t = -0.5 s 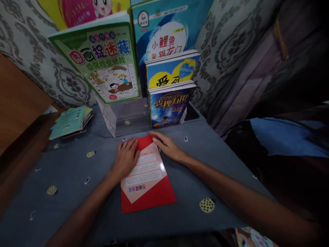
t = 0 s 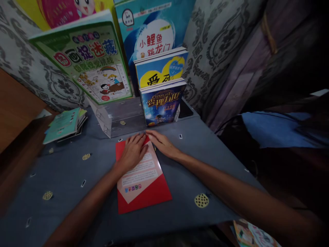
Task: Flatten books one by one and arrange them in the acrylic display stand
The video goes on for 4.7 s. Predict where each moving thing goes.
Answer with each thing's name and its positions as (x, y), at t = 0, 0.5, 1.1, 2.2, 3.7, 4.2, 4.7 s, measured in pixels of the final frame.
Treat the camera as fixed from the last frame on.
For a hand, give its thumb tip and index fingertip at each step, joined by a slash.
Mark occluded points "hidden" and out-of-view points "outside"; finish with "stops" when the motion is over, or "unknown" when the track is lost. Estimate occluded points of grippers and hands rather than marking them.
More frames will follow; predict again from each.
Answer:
red book with a pale pink text panel: (141, 173) (141, 173) (141, 173) (141, 171) (126, 162) stops
left hand: (147, 145)/(148, 136) (147, 145)/(149, 138) (149, 149)/(154, 144) (163, 205)/(164, 172) (143, 193)/(145, 164) (140, 171)/(143, 155) (138, 191)/(147, 178)
right hand: (148, 136)/(143, 131) (149, 135)/(143, 131) (149, 135)/(142, 133) (149, 140)/(141, 136) (135, 148)/(127, 144) (135, 146)/(128, 142) (135, 150)/(128, 143)

